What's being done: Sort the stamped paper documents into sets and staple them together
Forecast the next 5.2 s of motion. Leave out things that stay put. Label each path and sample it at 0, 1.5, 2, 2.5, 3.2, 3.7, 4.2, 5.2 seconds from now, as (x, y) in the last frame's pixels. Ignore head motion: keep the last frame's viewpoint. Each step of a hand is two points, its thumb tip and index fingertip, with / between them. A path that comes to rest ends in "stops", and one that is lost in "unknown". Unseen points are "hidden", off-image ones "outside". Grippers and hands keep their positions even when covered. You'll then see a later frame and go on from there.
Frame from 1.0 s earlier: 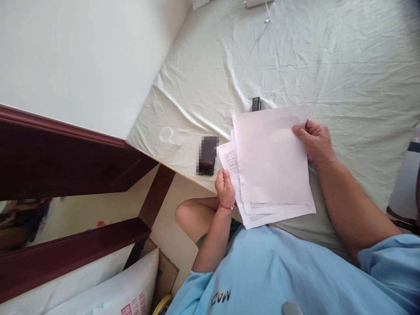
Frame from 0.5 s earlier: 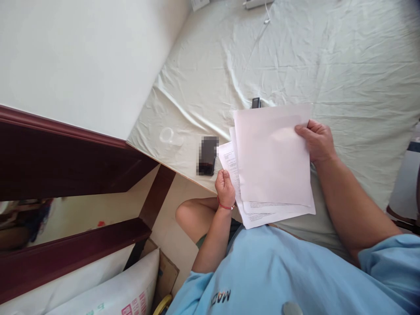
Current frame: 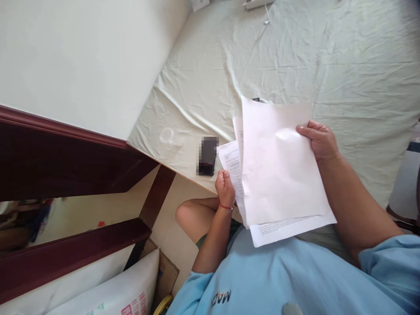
stack of white paper documents: (279, 169) (269, 174) (268, 175) (267, 178) (274, 184) (276, 185) (272, 184) (273, 180)
left hand: (225, 169)/(230, 177) (229, 171)/(233, 176) (228, 171)/(231, 180) (232, 171)/(233, 177) (238, 179)/(241, 179) (247, 182)/(246, 180) (243, 177)/(247, 172) (246, 174)/(249, 172)
right hand: (294, 128)/(294, 128) (280, 137)/(285, 141) (279, 137)/(281, 137) (277, 139)/(279, 138) (277, 140)/(278, 127) (279, 140)/(279, 138) (277, 131)/(269, 123) (285, 144)/(285, 126)

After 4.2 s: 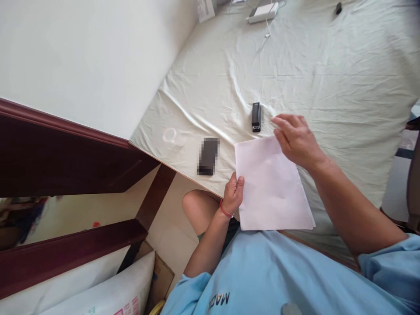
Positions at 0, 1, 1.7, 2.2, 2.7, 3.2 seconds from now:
stack of white paper documents: (270, 184) (271, 179) (276, 177) (276, 185) stops
left hand: (243, 176)/(246, 172) (246, 172)/(248, 171) (255, 170)/(256, 170) (258, 170)/(261, 174) (252, 174)/(257, 180) (252, 166)/(256, 170)
right hand: (275, 133)/(268, 126) (283, 145)/(283, 129) (288, 152)/(284, 152) (285, 141)/(279, 130) (280, 138)/(278, 143) (266, 136)/(268, 143)

